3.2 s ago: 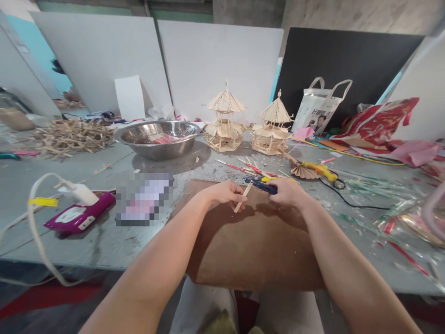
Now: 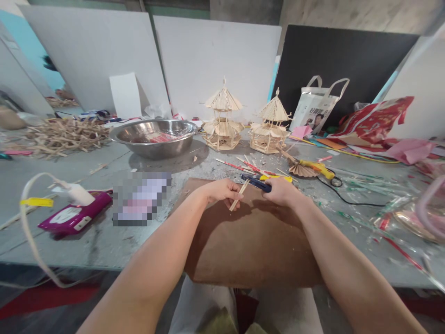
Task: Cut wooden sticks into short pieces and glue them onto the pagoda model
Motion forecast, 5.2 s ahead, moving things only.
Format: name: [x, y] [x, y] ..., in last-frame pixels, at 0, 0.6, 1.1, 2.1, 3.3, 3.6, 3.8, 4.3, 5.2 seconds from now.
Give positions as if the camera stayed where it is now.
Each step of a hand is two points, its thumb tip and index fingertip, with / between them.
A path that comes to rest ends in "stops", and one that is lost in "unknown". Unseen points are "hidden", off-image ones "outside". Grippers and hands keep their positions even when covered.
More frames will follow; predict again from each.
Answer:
blue-handled cutter: [267, 187] [267, 183] [266, 182] [264, 183] [266, 182] [274, 178] [268, 181] [265, 190] [266, 195]
short wooden stick pieces: [239, 195] [242, 184] [241, 177] [240, 177] [242, 178] [243, 177] [238, 170] [231, 169] [230, 171]
left hand: [246, 200]/[241, 203] [248, 187]/[242, 193] [245, 175]/[244, 184] [244, 175]/[241, 186] [245, 177]/[241, 187] [244, 176]/[242, 186] [243, 172]/[239, 182] [236, 171]/[234, 180] [234, 174]/[237, 179]
right hand: [263, 195]/[262, 193] [263, 188]/[264, 183] [261, 186]/[264, 179] [260, 187]/[263, 182] [260, 186]/[264, 181] [268, 181]/[274, 178] [259, 185]/[269, 179] [256, 193]/[262, 187] [282, 166]/[273, 161]

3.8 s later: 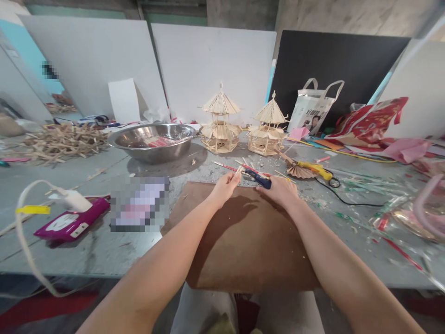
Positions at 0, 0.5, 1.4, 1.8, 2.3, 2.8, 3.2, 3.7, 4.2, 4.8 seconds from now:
blue-handled cutter: [267, 184] [264, 193] [265, 198] stops
short wooden stick pieces: [236, 173] [229, 173] [228, 174] [233, 180] [223, 174] [232, 177] [247, 191] [248, 191] [245, 187] [246, 190]
red and clear chopstick wrapper: hidden hidden [249, 171] [247, 170] [236, 162] [243, 198] [249, 212] [257, 190] [251, 191] [257, 192]
left hand: [241, 175]/[237, 185] [234, 174]/[233, 184] [233, 177]/[235, 182] [237, 182]/[237, 189] [232, 172]/[232, 181] [243, 178]/[244, 187] [259, 199]/[255, 209] [258, 196]/[251, 207] [256, 191]/[248, 202] [258, 196]/[249, 207]
right hand: [257, 187]/[267, 182] [254, 196]/[261, 190] [280, 168]/[271, 163] [255, 177]/[258, 176] [249, 174]/[247, 179] [252, 177]/[249, 184] [259, 172]/[256, 178] [277, 164]/[272, 169] [258, 172]/[254, 178] [281, 163]/[277, 169]

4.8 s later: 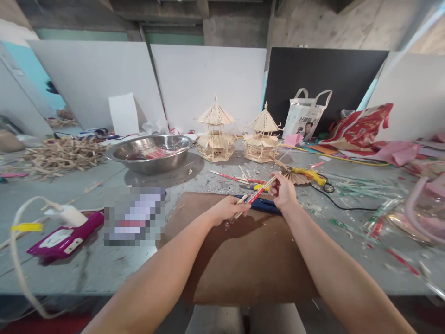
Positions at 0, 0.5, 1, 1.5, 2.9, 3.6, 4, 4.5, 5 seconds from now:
short wooden stick pieces: [241, 199] [223, 183] [197, 178] hidden [235, 194] [223, 185] [225, 185] [235, 193] [236, 195]
red and clear chopstick wrapper: [250, 201] [242, 185] [203, 168] [249, 182] stops
long wooden chopstick: hidden [270, 181] [272, 179] [256, 186] [252, 181] [231, 167] [236, 170] [250, 184] [249, 191]
long wooden chopstick: hidden [271, 182] [274, 180] [257, 189] [253, 194] [284, 169] [267, 178] stops
left hand: [252, 205]/[245, 216] [234, 186]/[229, 196] [206, 172]/[210, 180] unknown
right hand: [275, 171]/[271, 177] [302, 174]/[296, 175] [301, 174]/[296, 175] [279, 171]/[276, 174] [269, 173]/[267, 178] [289, 170]/[289, 169] [278, 186]/[276, 185] [266, 182]/[259, 171] [261, 184]/[256, 178]

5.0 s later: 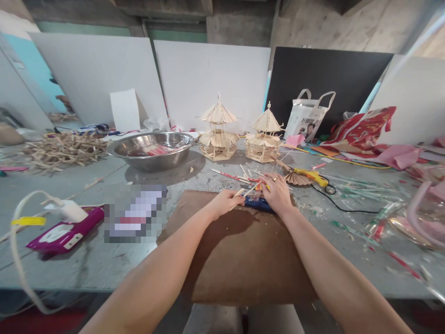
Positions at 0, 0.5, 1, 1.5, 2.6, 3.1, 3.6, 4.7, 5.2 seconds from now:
short wooden stick pieces: [238, 194] [227, 188] [234, 191] [236, 190] [240, 158] [245, 156] [249, 148] [255, 140] [253, 141]
long wooden chopstick: [251, 190] [235, 178] [253, 181] [252, 180] [232, 196] stops
left hand: [245, 199]/[243, 207] [231, 191]/[227, 197] [242, 193]/[241, 201] [242, 193]/[240, 202] [243, 160]/[243, 164] [249, 158]/[248, 163] [252, 150]/[251, 155] [256, 142]/[254, 146] [256, 141]/[255, 145]
right hand: [263, 184]/[258, 177] [274, 183]/[270, 182] [266, 184]/[260, 174] [265, 184]/[263, 174] [263, 149]/[264, 146] [261, 147]/[262, 146] unknown

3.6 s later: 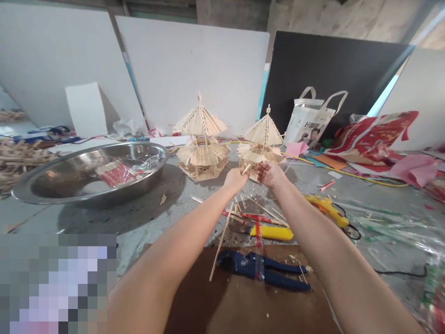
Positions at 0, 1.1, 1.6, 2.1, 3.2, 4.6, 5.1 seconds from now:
yellow hot glue gun: [326, 207] [326, 207] [322, 204] [321, 190] [289, 157] [291, 157] [296, 160]
short wooden stick pieces: [245, 170] [252, 158] [250, 160] [249, 153] [249, 152] [250, 151] [261, 149]
left hand: [249, 174]/[248, 179] [254, 160]/[251, 166] [255, 161]/[252, 164] [254, 161]/[252, 163] [257, 158]/[256, 158] stops

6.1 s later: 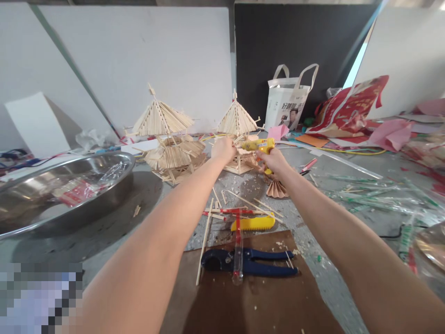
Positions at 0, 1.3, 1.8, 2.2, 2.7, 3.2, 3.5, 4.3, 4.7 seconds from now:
yellow hot glue gun: [261, 148] [261, 149] [261, 148] [262, 148] [263, 156] [293, 173] [309, 187] [327, 228] [327, 228]
short wooden stick pieces: [239, 140] [241, 141] [240, 141] [239, 141] [226, 140] [197, 187] [192, 246] [184, 277] [208, 286]
long wooden chopstick: [204, 243] [204, 243] [204, 243] [204, 243] [204, 243] [204, 243] [204, 243] [199, 257] [197, 262]
left hand: [233, 148]/[232, 150] [234, 147]/[233, 149] [234, 147]/[233, 149] [236, 147]/[233, 150] [230, 143]/[226, 154] [206, 193]/[212, 203] [201, 244]/[208, 252] [200, 282]/[203, 278] [218, 310]/[221, 300]
right hand: [256, 152]/[258, 153] [256, 153]/[257, 155] [256, 153]/[257, 155] [256, 153]/[256, 154] [257, 163]/[259, 165] [289, 178]/[295, 183] [300, 188]/[308, 193] [292, 209]/[288, 204] [213, 274]/[210, 264]

